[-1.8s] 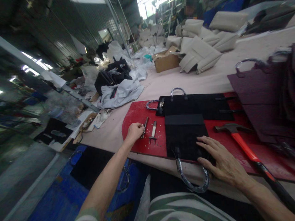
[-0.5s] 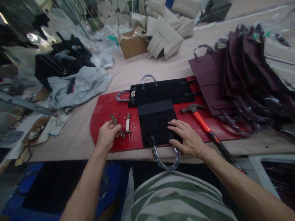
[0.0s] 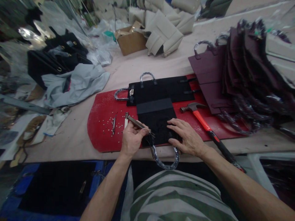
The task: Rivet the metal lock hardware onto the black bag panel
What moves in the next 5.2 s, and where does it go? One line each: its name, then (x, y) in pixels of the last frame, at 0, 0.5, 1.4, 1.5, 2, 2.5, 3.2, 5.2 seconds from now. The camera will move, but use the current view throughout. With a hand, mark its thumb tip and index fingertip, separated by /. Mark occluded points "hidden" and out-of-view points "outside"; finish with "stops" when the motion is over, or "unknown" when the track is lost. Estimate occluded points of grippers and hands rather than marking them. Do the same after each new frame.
claw hammer with orange and black handle: (206, 127) (206, 127) (206, 127) (206, 127) (206, 127) (207, 138) (209, 138) hidden
narrow two-prong metal punch: (137, 123) (145, 128) (149, 130) (150, 129) (152, 131) (153, 130) (149, 129) (157, 129)
left hand: (149, 128)/(141, 125) (155, 132)/(149, 129) (158, 134)/(157, 132) (158, 133)/(158, 132) (159, 135)/(160, 134) (160, 135)/(160, 133) (158, 133)/(157, 132) (162, 134)/(161, 136)
right hand: (169, 140)/(166, 128) (170, 140)/(167, 128) (170, 140)/(167, 129) (170, 140)/(167, 129) (178, 135)/(174, 128) (203, 136)/(207, 136) (200, 136)/(205, 135) (225, 146)/(227, 153)

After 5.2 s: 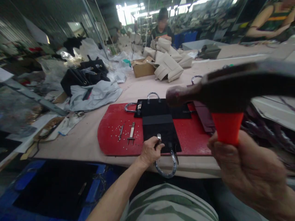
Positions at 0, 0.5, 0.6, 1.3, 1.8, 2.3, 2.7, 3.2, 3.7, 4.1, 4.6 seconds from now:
claw hammer with orange and black handle: (228, 132) (199, 142) (199, 141) (202, 133) (202, 133) (202, 133) (202, 133) (204, 146) (231, 132) (202, 144) (198, 142)
narrow two-prong metal punch: (158, 140) (158, 140) (156, 142) (147, 138) (154, 141) (157, 141) (161, 140) (163, 139) (163, 138) (163, 139) (154, 134)
left hand: (162, 145)/(161, 146) (160, 146)/(161, 142) (160, 146)/(161, 144) (157, 143)/(157, 142) (160, 145)/(160, 142) (161, 145)/(163, 143) (163, 145)/(165, 143) (163, 145)/(165, 144) (163, 146)/(165, 145) (163, 146)/(165, 145) (158, 139)/(158, 139)
right hand: (201, 146)/(205, 154) (195, 140)/(196, 144) (192, 140)/(192, 138) (169, 149)/(168, 137) (169, 149)/(168, 137) (168, 149)/(168, 137) (183, 143)/(184, 136) (197, 137)/(197, 144) (208, 145)/(213, 155) (199, 142)/(203, 153) (169, 151)/(168, 138)

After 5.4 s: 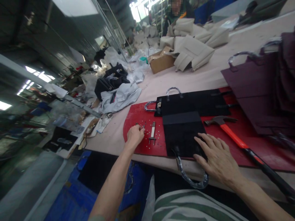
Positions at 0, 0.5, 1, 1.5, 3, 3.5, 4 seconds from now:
claw hammer with orange and black handle: (243, 145) (243, 145) (243, 145) (243, 145) (237, 165) (242, 152) (246, 140)
thin metal rod punch: (144, 128) (144, 130) (177, 138) (179, 140) hidden hidden (172, 135)
left hand: (143, 130)/(141, 132) (150, 130)/(148, 130) (183, 141)/(182, 142) (184, 143)/(184, 144) (187, 147)/(190, 150) (188, 144)/(191, 141) (178, 137)/(182, 140)
right hand: (197, 152)/(195, 139) (196, 154)/(195, 139) (196, 155)/(195, 139) (196, 156)/(195, 140) (238, 168)/(252, 180) unknown

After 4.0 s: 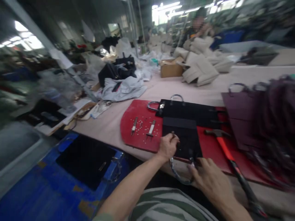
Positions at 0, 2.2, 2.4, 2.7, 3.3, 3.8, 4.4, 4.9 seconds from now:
black bag panel with metal lock: (203, 115) (203, 115) (203, 115) (200, 108) (198, 103) (182, 123) stops
thin metal rod punch: (173, 134) (157, 132) stops

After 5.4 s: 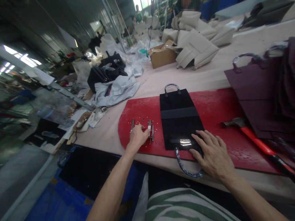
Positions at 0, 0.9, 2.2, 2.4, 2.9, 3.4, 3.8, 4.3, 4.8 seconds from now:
wide two-prong metal punch with crossbar: (149, 129) (150, 127) (161, 130) (163, 131) (158, 136) (162, 139) (163, 138) (166, 142) (167, 141)
left hand: (149, 129)/(145, 129) (152, 130)/(150, 132) (166, 137)/(166, 136) (168, 138)/(168, 137) (165, 140)/(164, 138) (167, 142)/(168, 142) (168, 142)/(169, 141) (169, 142)/(171, 143) (170, 142)/(171, 142)

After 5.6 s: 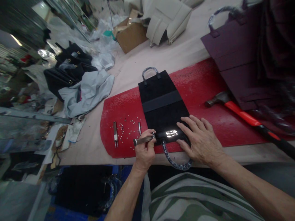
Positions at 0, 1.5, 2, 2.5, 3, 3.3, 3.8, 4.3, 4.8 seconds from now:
claw hammer with orange and black handle: (254, 123) (240, 135) (202, 144) (223, 132) (236, 128) stops
wide two-prong metal punch with crossbar: (144, 139) (154, 130) (155, 130) (153, 129) (152, 139) (151, 144) (167, 124) (172, 124) (172, 129)
left hand: (153, 138)/(154, 137) (156, 137)/(157, 136) (156, 137)/(157, 136) (157, 137)/(158, 135) (155, 139)/(156, 136) (155, 141)/(155, 138) (182, 127)/(179, 124) (185, 127)/(185, 125) (184, 131)/(185, 129)
right hand: (179, 138)/(178, 124) (233, 142)/(242, 145) (196, 163)/(216, 165) (215, 145)/(229, 152) (196, 135)/(192, 124) (194, 136)/(189, 124) (195, 136)/(194, 123) (204, 135)/(196, 128) (201, 137)/(195, 130)

